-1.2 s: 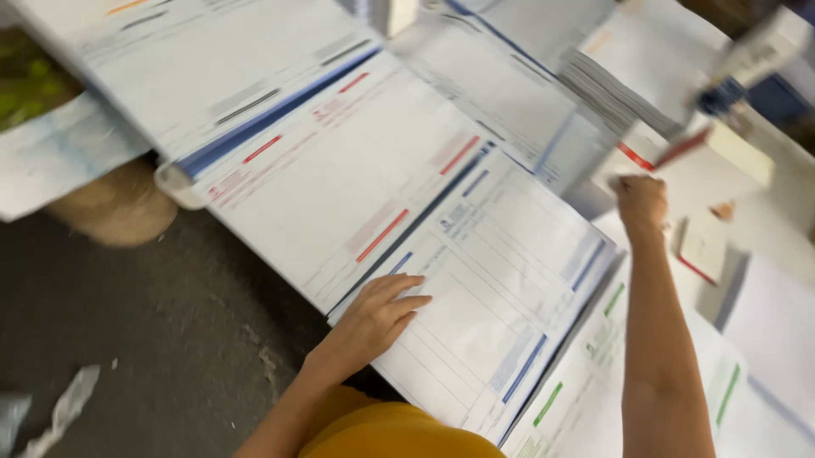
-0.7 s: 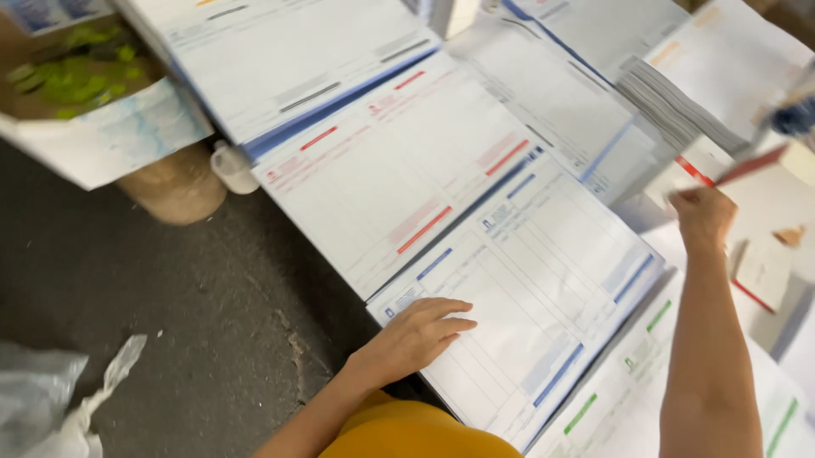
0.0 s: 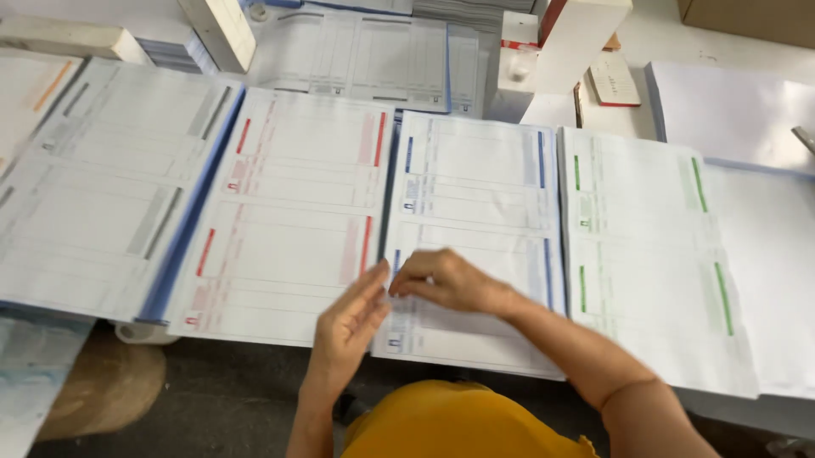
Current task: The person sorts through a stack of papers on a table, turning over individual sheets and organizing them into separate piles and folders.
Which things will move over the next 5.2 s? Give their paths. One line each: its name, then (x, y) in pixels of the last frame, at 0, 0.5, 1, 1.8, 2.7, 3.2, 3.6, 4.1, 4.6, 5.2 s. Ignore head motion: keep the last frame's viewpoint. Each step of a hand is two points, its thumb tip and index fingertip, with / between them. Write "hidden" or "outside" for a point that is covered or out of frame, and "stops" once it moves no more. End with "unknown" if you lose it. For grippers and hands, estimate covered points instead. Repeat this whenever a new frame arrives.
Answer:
orange-printed form with sheets gathered under it: (23, 102) (23, 102) (23, 102) (23, 102) outside (181, 186) (178, 195) (191, 202) (215, 194) (363, 215)
left hand: (383, 306)/(380, 269) (193, 393)/(171, 380) outside outside outside outside outside outside outside outside
right hand: (400, 296)/(394, 292) (184, 384)/(196, 378) (35, 353)/(39, 346) outside outside outside outside (2, 311)/(23, 315) outside (187, 376)/(220, 356)

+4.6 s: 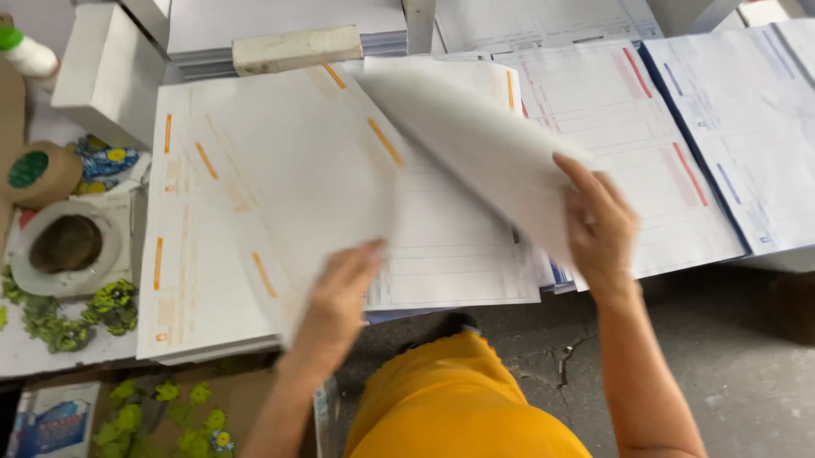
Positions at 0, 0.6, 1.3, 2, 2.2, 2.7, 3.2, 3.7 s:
orange-printed form with sheets gathered under it: (490, 146) (623, 123) (619, 127) (612, 151) (677, 144) outside (781, 109) (800, 100)
orange-printed form with sheets gathered under it: (299, 191) (416, 167) (446, 124) (627, 117) (666, 130) (687, 146) (687, 130) (704, 126)
left hand: (355, 280)/(388, 254) (424, 283)/(418, 281) (348, 207)/(336, 194) (558, 174)/(596, 139) (611, 200)/(641, 175) (653, 243)/(650, 238) (623, 227)/(610, 221) (614, 215)/(604, 209)
right hand: (569, 197)/(567, 156) (644, 264)/(652, 244) (661, 237)/(675, 228) (646, 211)/(654, 218) (714, 124)/(713, 129) outside (811, 220)/(805, 214) outside

